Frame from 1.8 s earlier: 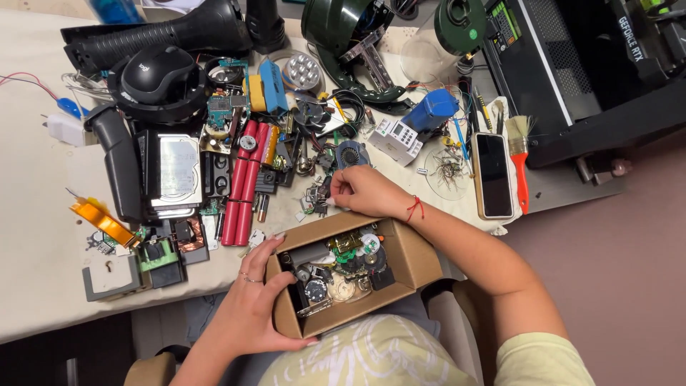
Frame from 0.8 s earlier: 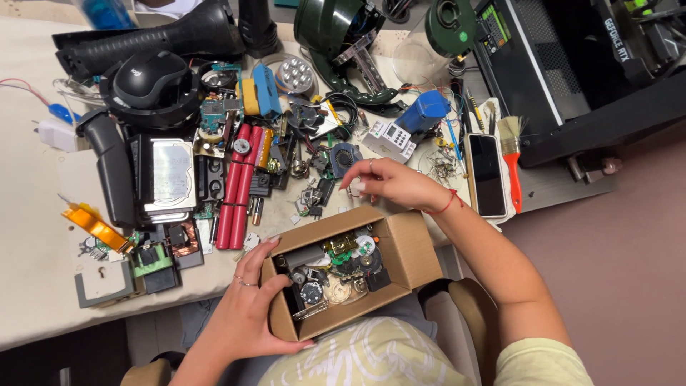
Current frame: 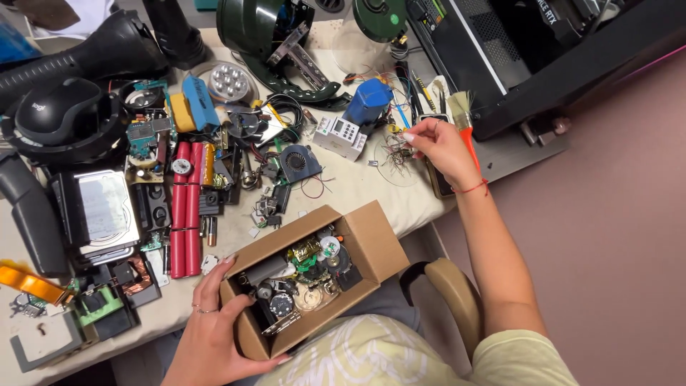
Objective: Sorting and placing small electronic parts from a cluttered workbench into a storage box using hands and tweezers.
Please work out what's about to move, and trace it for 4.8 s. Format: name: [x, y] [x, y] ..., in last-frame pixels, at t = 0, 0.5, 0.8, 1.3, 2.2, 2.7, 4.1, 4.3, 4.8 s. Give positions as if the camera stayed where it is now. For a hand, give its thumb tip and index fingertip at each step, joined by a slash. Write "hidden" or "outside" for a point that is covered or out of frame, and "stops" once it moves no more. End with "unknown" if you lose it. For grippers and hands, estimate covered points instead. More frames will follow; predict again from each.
short wire scrap: hidden hidden hidden hidden hidden [280, 194] [272, 204] [271, 199] [396, 143]
right hand: [405, 136]/[408, 138] [403, 137]/[405, 134] [321, 175]/[317, 168] [269, 217]/[259, 205] [281, 210]/[282, 200] [285, 196]/[292, 193] [271, 203]/[275, 205] [270, 196]/[276, 196] [400, 138]/[403, 141]

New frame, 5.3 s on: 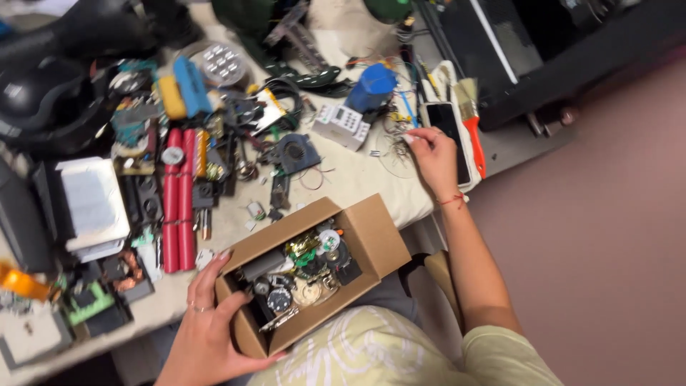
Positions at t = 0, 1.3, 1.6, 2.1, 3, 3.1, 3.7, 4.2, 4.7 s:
left hand: [285, 356]/[253, 293] [252, 319]/[247, 295] [286, 341]/[251, 295] [285, 354]/[251, 295] stops
right hand: [409, 137]/[406, 134] [421, 140]/[417, 122] [415, 125]/[415, 114] [413, 114]/[419, 108] [293, 194]/[281, 193] [295, 194]/[283, 191] [285, 174]/[276, 179] [286, 184]/[278, 174] [290, 194]/[279, 186]

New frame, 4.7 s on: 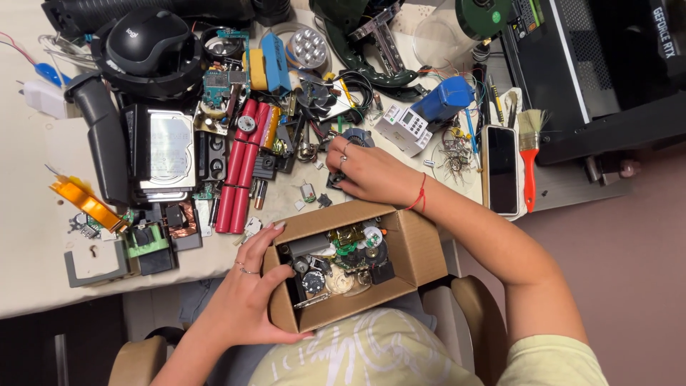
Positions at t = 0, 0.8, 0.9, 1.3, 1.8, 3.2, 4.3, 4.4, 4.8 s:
tiny metal component: hidden hidden hidden hidden [339, 178] [359, 159] [313, 249] hidden hidden
right hand: [345, 182]/[338, 172] [335, 184]/[351, 171] [333, 187]/[350, 172] [336, 181]/[345, 174] [344, 181]/[345, 173] [364, 159]/[370, 199] [334, 241]/[320, 246] [348, 200]/[336, 187] [342, 185]/[327, 165]

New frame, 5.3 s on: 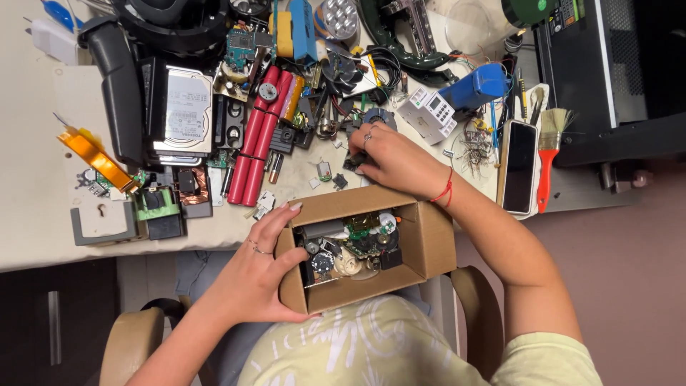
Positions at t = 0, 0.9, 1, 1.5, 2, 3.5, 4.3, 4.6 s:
open cardboard box of parts: [354, 250] [356, 204] [358, 202] stops
small black electronic module: [353, 162] [395, 154] [397, 156] [362, 186] [359, 193] [351, 210] [349, 207] [348, 205]
left hand: [318, 316]/[306, 255] [332, 268]/[324, 217] [342, 276]/[330, 214] [358, 195]/[363, 171] [351, 198]/[358, 175] [352, 209]/[361, 188] [352, 210]/[357, 187] [350, 207]/[356, 186]
right hand: [361, 169]/[357, 158] [391, 161]/[390, 143] [391, 164]/[392, 145] [365, 192]/[364, 177] [364, 202]/[365, 182] [487, 142]/[483, 146] [542, 123]/[540, 130] [532, 120]/[538, 119]

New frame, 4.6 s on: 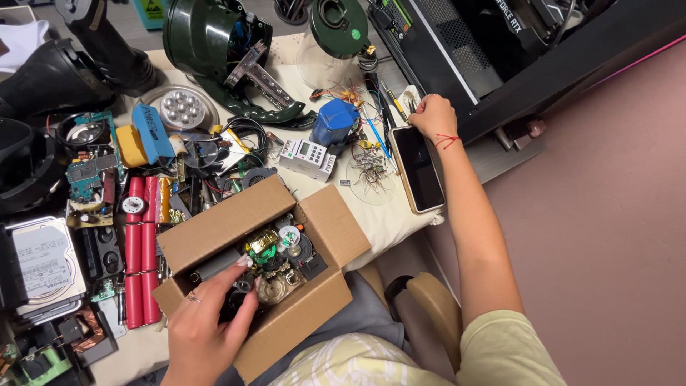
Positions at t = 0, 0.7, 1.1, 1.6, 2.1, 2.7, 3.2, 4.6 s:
black tweezers: [414, 106] [418, 96] [437, 113] [446, 111] [416, 128] [336, 262] [302, 298] [298, 312]
yellow and black precision screwdriver: [396, 104] [402, 98] [416, 117] [402, 118] stops
left hand: [248, 289]/[243, 267] [245, 289]/[239, 268] [240, 286]/[234, 268] [245, 289]/[238, 270] [245, 290]/[243, 272] [243, 293]/[244, 273] [245, 294]/[246, 277] [251, 296]/[255, 279]
right hand: [416, 121]/[420, 118] [422, 101]/[424, 90] [440, 106]/[441, 106] [446, 102]/[445, 95] [428, 135]/[432, 125] [318, 268]/[319, 259] [284, 296]/[286, 291] [276, 299]/[274, 306]

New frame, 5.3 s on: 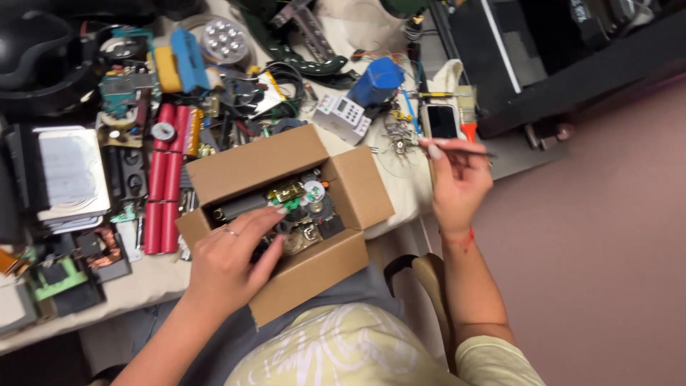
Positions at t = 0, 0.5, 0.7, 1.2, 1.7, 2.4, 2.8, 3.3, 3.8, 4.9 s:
black tweezers: [459, 149] [450, 131] [450, 128] [445, 126] [442, 127] [398, 232] [340, 257] [332, 262] [348, 264] [447, 115]
right hand: [432, 144]/[438, 146] [439, 130]/[441, 130] [436, 124]/[439, 123] [433, 126]/[438, 121] [431, 127]/[435, 122] [363, 234]/[376, 227] [320, 255]/[318, 255] [314, 254]/[301, 252] [324, 249]/[318, 253] [435, 116]/[438, 111]

